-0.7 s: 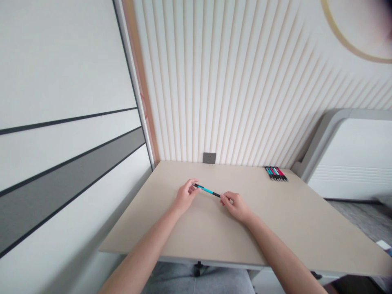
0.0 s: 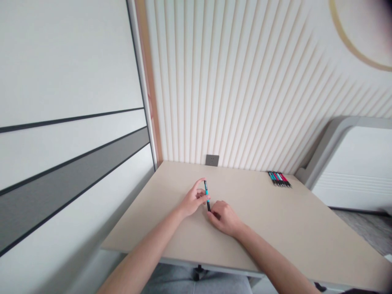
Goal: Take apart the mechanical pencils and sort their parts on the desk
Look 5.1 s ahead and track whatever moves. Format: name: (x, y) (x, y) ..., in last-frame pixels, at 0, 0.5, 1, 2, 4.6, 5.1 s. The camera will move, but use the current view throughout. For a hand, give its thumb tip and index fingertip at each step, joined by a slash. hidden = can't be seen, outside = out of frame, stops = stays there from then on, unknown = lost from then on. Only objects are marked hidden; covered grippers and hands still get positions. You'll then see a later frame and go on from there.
turquoise mechanical pencil: (207, 195) (206, 198) (206, 198) (219, 182) (267, 175) (268, 177)
left hand: (210, 197)/(206, 180) (209, 196)/(206, 180) (209, 195)/(204, 178) (203, 191)/(202, 180) unknown
right hand: (209, 214)/(215, 220) (212, 208)/(213, 216) (211, 208)/(214, 218) (230, 193)/(228, 196) (269, 176)/(273, 171) (271, 177)/(273, 172)

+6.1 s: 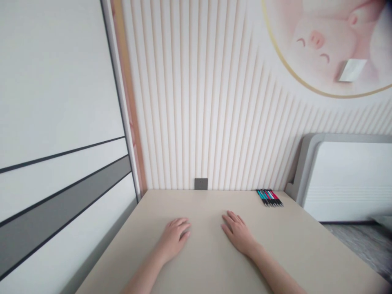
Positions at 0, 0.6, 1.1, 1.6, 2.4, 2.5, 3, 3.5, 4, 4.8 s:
bunch of colored mechanical pencils: (269, 197) (269, 197) (269, 197) (269, 197) (266, 193) (266, 193) (252, 196) (198, 224) (200, 226) (201, 230)
left hand: (188, 231)/(192, 225) (187, 234)/(193, 228) (188, 233)/(193, 226) (188, 231)/(193, 226) (187, 231)/(192, 227) (188, 232)/(193, 228) (188, 231)/(195, 224) (201, 233)/(202, 214) (196, 232)/(198, 220) (197, 225)/(198, 225)
right hand: (223, 225)/(222, 216) (227, 224)/(225, 218) (228, 223)/(226, 217) (261, 202)/(275, 195) unknown

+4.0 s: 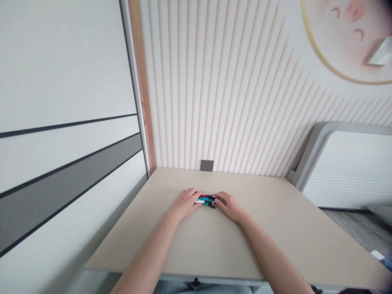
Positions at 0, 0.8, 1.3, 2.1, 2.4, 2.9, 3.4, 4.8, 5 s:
bunch of colored mechanical pencils: (205, 200) (206, 203) (207, 203) (203, 203) (200, 194) (202, 186) (208, 187) stops
pink mechanical pencil barrel: hidden hidden hidden (193, 188) (193, 186) (199, 198) (203, 199) (206, 198) (207, 196)
black pencil grip section: hidden hidden hidden (200, 184) (199, 183) (206, 197) (210, 199) (216, 199) (221, 198)
left hand: (202, 204)/(203, 195) (203, 198)/(204, 198) (204, 203)/(208, 201) (195, 189)/(195, 190) (194, 188)/(194, 188) (201, 198)/(201, 199) (203, 200)/(204, 200) (201, 200)/(207, 194) (200, 199)/(203, 197)
right hand: (216, 201)/(212, 197) (217, 201)/(214, 200) (216, 199)/(214, 203) (206, 211)/(203, 194) (204, 200)/(201, 194) (207, 191)/(202, 184) (214, 198)/(210, 199) (216, 201)/(211, 199) (220, 199)/(215, 198)

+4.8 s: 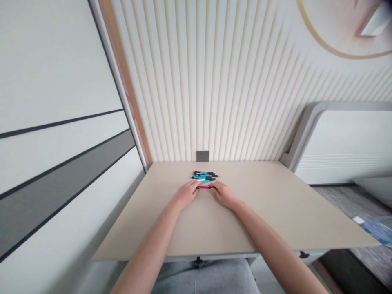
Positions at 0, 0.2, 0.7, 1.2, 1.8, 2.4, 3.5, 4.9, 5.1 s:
pink mechanical pencil barrel: (203, 188) (204, 186) (204, 189) (204, 187) (204, 187) (204, 187) (194, 188) (202, 194) (202, 194)
black pencil grip section: (211, 188) (216, 186) (215, 190) (216, 189) (216, 187) (229, 186) stops
left hand: (198, 191)/(203, 184) (197, 189)/(200, 187) (198, 189)/(200, 188) (197, 187)/(199, 185) (198, 189)/(200, 188) (196, 187)/(199, 185) (198, 189)/(200, 186) (198, 177)/(203, 172) (198, 178)/(201, 175)
right hand: (212, 190)/(207, 188) (216, 188)/(211, 187) (214, 191)/(214, 188) (215, 188)/(211, 189) (215, 188)/(212, 188) (228, 188)/(224, 187) (216, 195)/(210, 194) (218, 193)/(217, 194) (217, 190)/(216, 192)

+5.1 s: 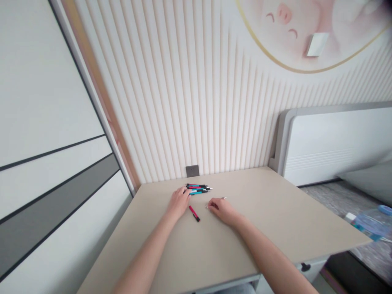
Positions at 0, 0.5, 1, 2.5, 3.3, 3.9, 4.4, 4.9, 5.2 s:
black pencil grip section: (221, 198) (221, 198) (221, 198) (221, 197) (192, 213) (188, 207) stops
left hand: (190, 197)/(193, 192) (196, 221)/(196, 212) (191, 221)/(192, 212) (186, 212)/(188, 215) (193, 217)/(195, 211) (186, 209)/(189, 208) stops
right hand: (210, 207)/(209, 209) (205, 209)/(201, 211) (198, 210)/(193, 209) (219, 201)/(222, 203) (199, 215)/(192, 211) (212, 205)/(208, 204) (213, 208)/(209, 205) (218, 206)/(215, 202) (211, 207)/(208, 201)

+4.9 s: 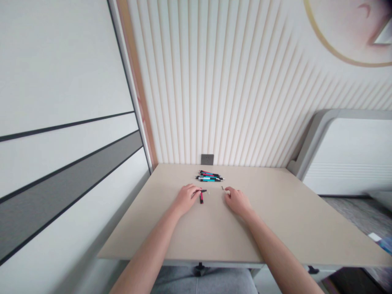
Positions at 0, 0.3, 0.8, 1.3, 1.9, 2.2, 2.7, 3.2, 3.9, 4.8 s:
black pencil grip section: (203, 190) (203, 191) (203, 191) (203, 191) (204, 192) (204, 192) (206, 197) (211, 197) stops
left hand: (201, 192)/(202, 193) (200, 192)/(203, 193) (200, 192)/(203, 193) (201, 193)/(202, 193) (201, 193)/(203, 193) (201, 194)/(204, 193) (208, 198)/(209, 196) (207, 196)/(205, 199) (206, 199)/(205, 202) (207, 197)/(205, 203)
right hand: (229, 195)/(226, 191) (223, 194)/(220, 188) (220, 197)/(216, 192) (226, 189)/(223, 186) (228, 194)/(226, 196) (227, 192)/(225, 193) (211, 198)/(209, 201) (211, 199)/(209, 199) stops

